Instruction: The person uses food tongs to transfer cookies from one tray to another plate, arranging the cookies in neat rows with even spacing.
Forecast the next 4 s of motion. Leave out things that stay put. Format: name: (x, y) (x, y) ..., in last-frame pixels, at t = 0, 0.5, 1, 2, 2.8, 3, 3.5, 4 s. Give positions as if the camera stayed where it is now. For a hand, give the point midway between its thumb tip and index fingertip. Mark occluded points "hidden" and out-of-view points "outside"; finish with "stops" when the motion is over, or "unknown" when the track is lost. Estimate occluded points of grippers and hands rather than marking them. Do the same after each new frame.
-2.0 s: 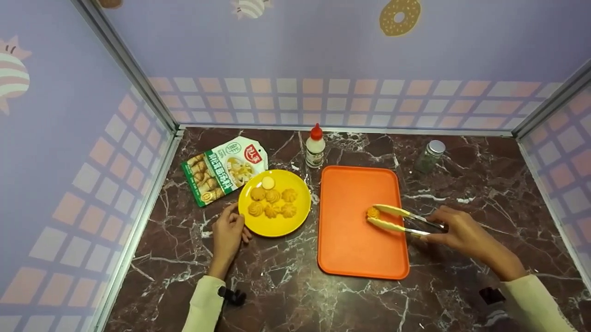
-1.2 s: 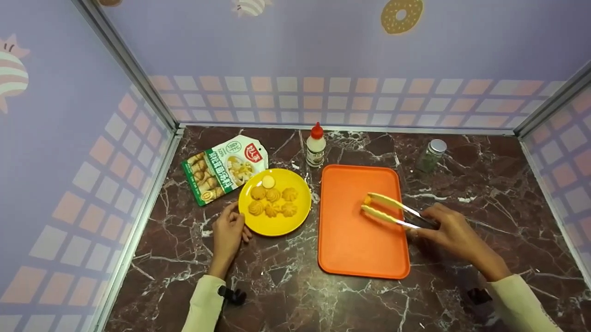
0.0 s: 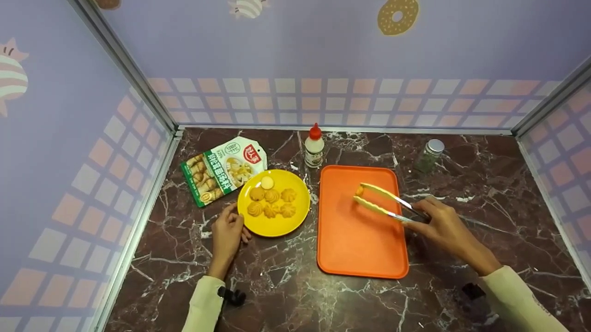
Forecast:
metal tongs with yellow tips: (394, 206) (390, 200) (384, 198) (373, 195) (362, 190) (359, 189) (350, 189) (341, 189)
golden swirl cookie: (359, 191) (355, 186) (348, 185) (338, 184) (327, 181) (324, 181) (316, 182) (309, 183)
right hand: (403, 214) (399, 208) (392, 204) (384, 203) (373, 198) (370, 197) (360, 196) (352, 194)

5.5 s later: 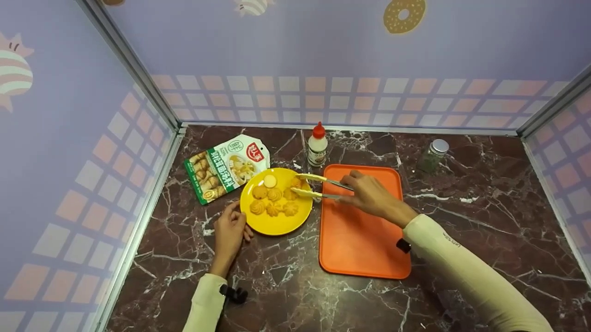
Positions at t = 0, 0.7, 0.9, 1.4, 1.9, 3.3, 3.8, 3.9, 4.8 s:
metal tongs with yellow tips: (326, 187) (322, 185) (321, 183) (319, 182) (317, 180) (340, 181) (349, 180) (351, 180) (374, 180)
golden swirl cookie: (296, 183) (293, 179) (292, 178) (289, 177) (286, 175) (283, 183) stops
right hand: (334, 190) (331, 188) (330, 186) (326, 183) (322, 181) (346, 183) (356, 184) (359, 184) (380, 186)

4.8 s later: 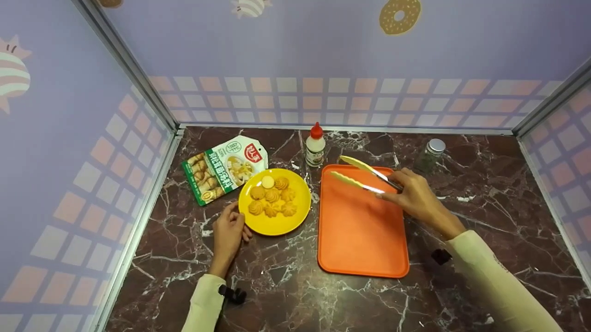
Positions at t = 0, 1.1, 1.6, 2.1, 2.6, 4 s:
metal tongs with yellow tips: (371, 180) (394, 187) (402, 191) (407, 193) (416, 196) (439, 203)
right hand: (378, 186) (402, 195) (409, 199) (412, 203) (421, 206) (440, 211)

